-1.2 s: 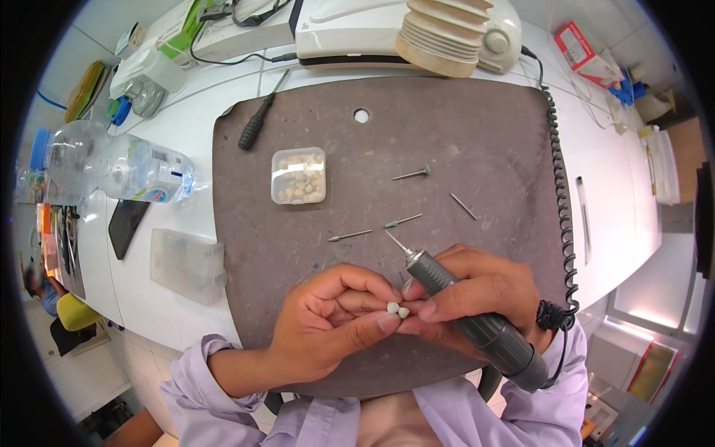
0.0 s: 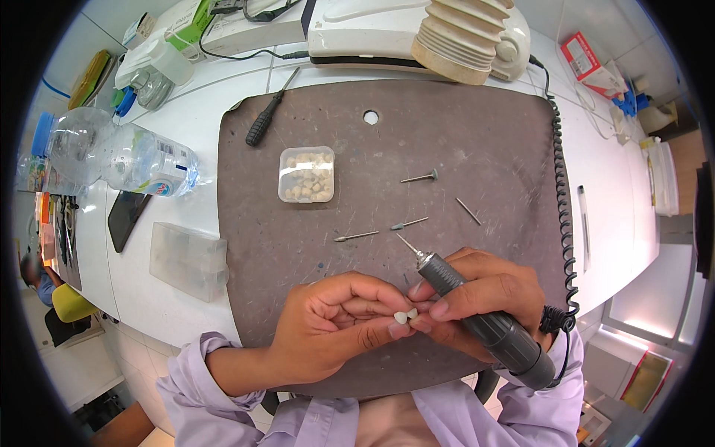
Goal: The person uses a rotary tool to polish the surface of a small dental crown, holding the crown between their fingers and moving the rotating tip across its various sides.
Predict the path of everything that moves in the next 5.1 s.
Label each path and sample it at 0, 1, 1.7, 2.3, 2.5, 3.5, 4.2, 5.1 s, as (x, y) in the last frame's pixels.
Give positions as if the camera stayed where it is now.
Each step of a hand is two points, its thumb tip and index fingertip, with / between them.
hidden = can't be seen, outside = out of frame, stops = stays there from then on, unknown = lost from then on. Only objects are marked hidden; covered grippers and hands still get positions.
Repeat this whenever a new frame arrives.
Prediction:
dark gray rotary tool: (486, 321) (500, 326) (508, 361) (506, 364) stops
left hand: (395, 330)/(394, 305) (393, 336)/(390, 317) stops
right hand: (420, 326)/(431, 307) (433, 344)/(441, 294) (449, 363)/(453, 341) (445, 367)/(446, 345) stops

